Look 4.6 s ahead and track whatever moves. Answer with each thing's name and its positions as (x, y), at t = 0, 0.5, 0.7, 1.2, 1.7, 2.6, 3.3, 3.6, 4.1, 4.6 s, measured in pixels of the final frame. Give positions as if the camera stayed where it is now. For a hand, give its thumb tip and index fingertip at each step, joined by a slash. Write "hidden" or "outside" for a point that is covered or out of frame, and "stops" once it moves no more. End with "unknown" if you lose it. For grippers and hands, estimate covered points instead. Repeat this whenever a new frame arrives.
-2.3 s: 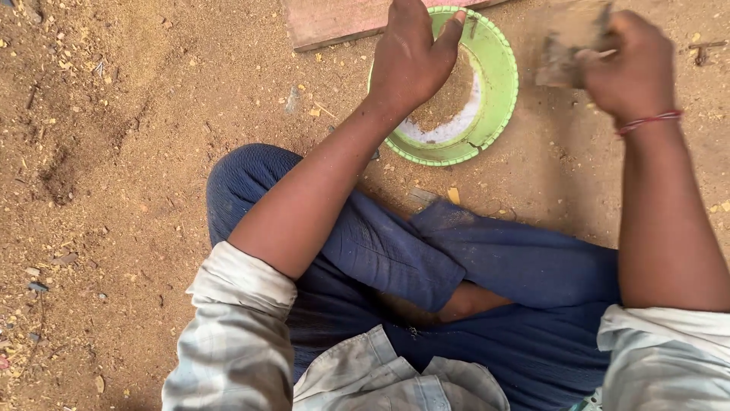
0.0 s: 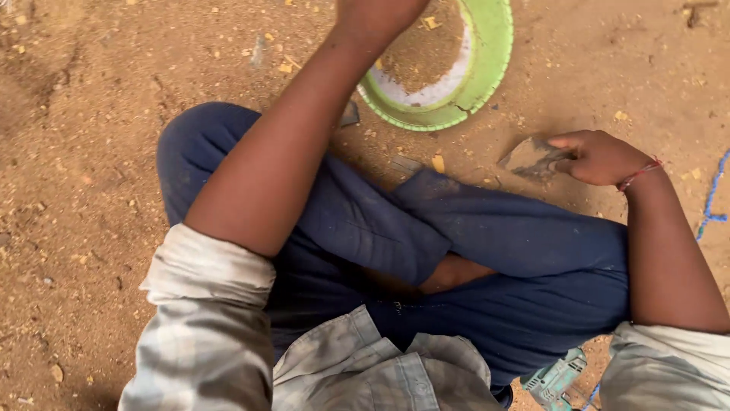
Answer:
green plastic sieve: hidden hidden hidden (436, 64) (436, 64) (436, 64) (436, 64) (445, 61) (456, 60) (492, 34)
flat metal scraper: (536, 158) (565, 153) (574, 140) (640, 109) (618, 100) (597, 149) (603, 122) (557, 64) (568, 47) (591, 65)
right hand: (557, 164)/(550, 145) (578, 163)/(582, 148) (580, 155)/(591, 142) (623, 118)/(635, 117) (609, 121)/(612, 114) (593, 159)/(600, 155) (611, 132)/(607, 126) (569, 71)/(570, 65) (572, 53)/(581, 45) (553, 72)/(619, 46)

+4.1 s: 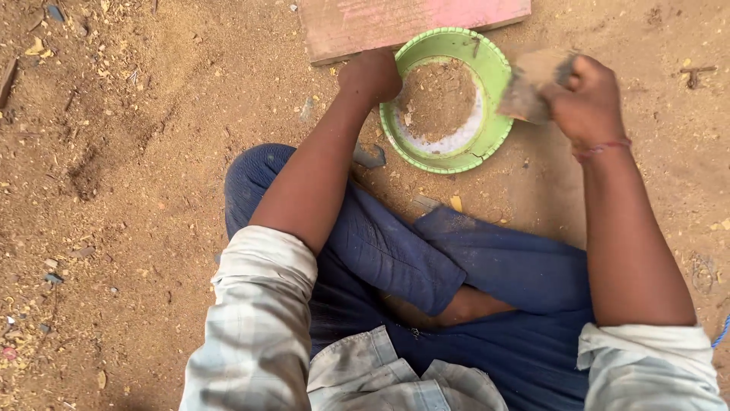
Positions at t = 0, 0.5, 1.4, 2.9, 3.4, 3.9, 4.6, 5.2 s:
green plastic sieve: (446, 100) (476, 78) (514, 58) (490, 32) (477, 60) (499, 36) (512, 28) (506, 36)
flat metal scraper: (534, 86) (560, 101) hidden hidden hidden hidden hidden hidden
pink square board: (394, 17) (394, 17) outside (426, 49) (442, 64) stops
left hand: (387, 80)/(388, 70) (402, 68)/(395, 61) (321, 23)/(264, 20) (421, 164)/(421, 174) (419, 174)/(410, 171) (421, 180)/(416, 175) (431, 168)/(421, 152) (436, 181)/(433, 134)
right hand: (538, 91)/(545, 84) (527, 107)/(584, 85) (576, 89)/(574, 70) (547, 68)/(571, 27) (535, 71)/(550, 51) (550, 70)/(569, 39) (556, 72)/(576, 44) (557, 73)/(566, 52)

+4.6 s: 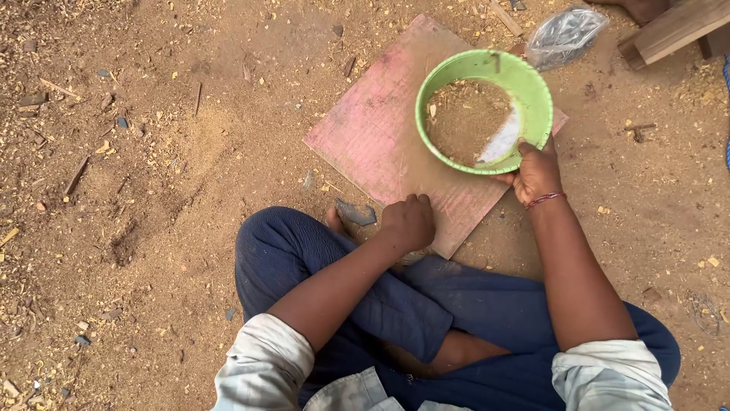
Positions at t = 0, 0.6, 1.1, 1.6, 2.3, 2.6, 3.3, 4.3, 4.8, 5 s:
green plastic sieve: (484, 112) (481, 118) (476, 122) (481, 114) (473, 121) (470, 122) (472, 119) (479, 120) (493, 106) (489, 108)
left hand: (427, 222)/(418, 209) (432, 232)/(427, 193) (432, 232)/(425, 189) (433, 232)/(424, 188) (434, 233)/(424, 189) (434, 231)/(424, 186) (428, 230)/(418, 184) (435, 225)/(425, 182) stops
right hand: (522, 140)/(535, 120) (523, 141)/(528, 126) (521, 141)/(523, 129) (514, 141)/(514, 131) (515, 140)/(516, 128) (514, 138)/(514, 128) (510, 138)/(507, 131) (527, 132)/(524, 124) stops

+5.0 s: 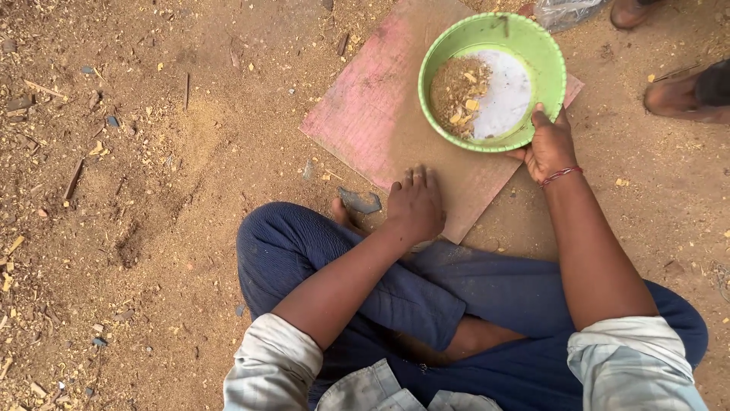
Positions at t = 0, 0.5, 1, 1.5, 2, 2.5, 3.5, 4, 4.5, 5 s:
green plastic sieve: (492, 82) (475, 101) (486, 86) (472, 100) (478, 96) (469, 106) (469, 107) (478, 103) (385, 44) (54, 66)
left hand: (439, 213)/(427, 168) (438, 211)/(426, 167) (439, 210)/(426, 165) (439, 207)/(426, 162) (435, 208)/(423, 164) (427, 200)/(423, 159) (433, 197)/(424, 155) (444, 190)/(408, 141) (383, 106)/(372, 109) (2, 137)/(59, 124)
right hand: (534, 105)/(528, 98) (534, 107)/(530, 98) (529, 109)/(528, 98) (528, 106)/(525, 96) (527, 109)/(525, 99) (526, 107)/(519, 103) (527, 105)/(520, 101) (534, 106)/(523, 106) (563, 79)/(542, 72) (560, 112)/(568, 97)

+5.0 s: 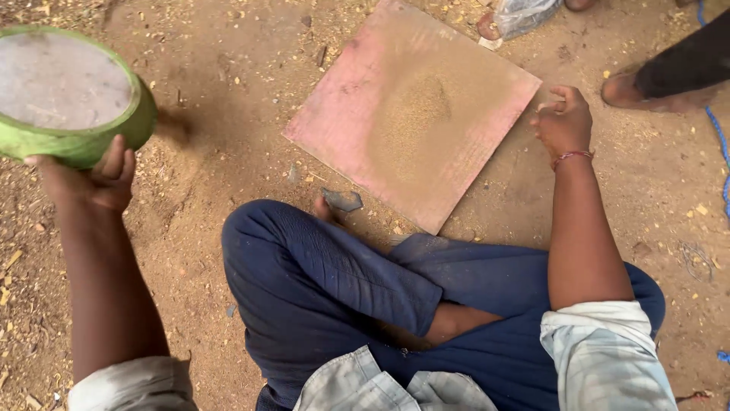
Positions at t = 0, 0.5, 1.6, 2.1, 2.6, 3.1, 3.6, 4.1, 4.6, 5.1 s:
green plastic sieve: (68, 96) (212, 44) (294, 48) (292, 44) (301, 50) (297, 53) (304, 47) (281, 21) (276, 16) (304, 5)
flat metal scraper: hidden (503, 139) (503, 139) (508, 137) (523, 138) (501, 149) (464, 128) (384, 70) (362, 53) outside
pink square board: (413, 112) (413, 112) (413, 112) (413, 112) (413, 112) (413, 112) (390, 75) (322, 39) (296, 27) (260, 15)
left hand: (24, 163)/(74, 149) (197, 89)/(229, 96) (280, 93)/(294, 108) (280, 92)/(293, 109) (284, 94)/(294, 112) (284, 95)/(293, 117) (289, 75)/(303, 95) (274, 58)/(279, 69) (272, 55)/(274, 60) (288, 54)/(288, 64)
right hand: (541, 104)/(548, 90) (483, 151)/(516, 116) (484, 164)/(511, 122) (498, 155)/(526, 140) (543, 132)/(554, 127) (502, 149)/(521, 135) (472, 129)/(474, 131) (388, 79)/(389, 81) (376, 57)/(378, 55) (505, 12)/(506, 11)

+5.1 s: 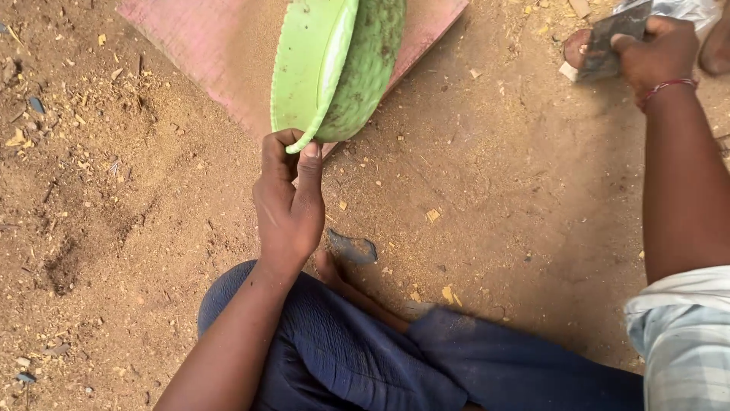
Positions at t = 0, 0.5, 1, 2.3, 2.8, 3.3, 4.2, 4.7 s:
green plastic sieve: (336, 57) (353, 59) (354, 59) (368, 54) (368, 52) (366, 53) (354, 69) (361, 66)
flat metal scraper: (611, 43) (623, 36) hidden hidden hidden hidden (517, 76) hidden
clear plastic bag of nails: (690, 14) (653, 25) (639, 9) stops
small reddish-brown disc: (578, 48) (578, 48) (577, 64) hidden (591, 93) (591, 93) hidden hidden
left hand: (306, 146)/(303, 146) (322, 140)/(319, 140) (323, 142)/(320, 143) (331, 148)/(322, 144) (333, 144)/(325, 145) (339, 141)/(326, 140) (347, 153)/(322, 138) (353, 149)/(327, 135)
right hand: (612, 43)/(614, 41) (642, 42)/(640, 40) (601, 55)/(595, 51) outside outside outside (535, 75)/(519, 55) unknown

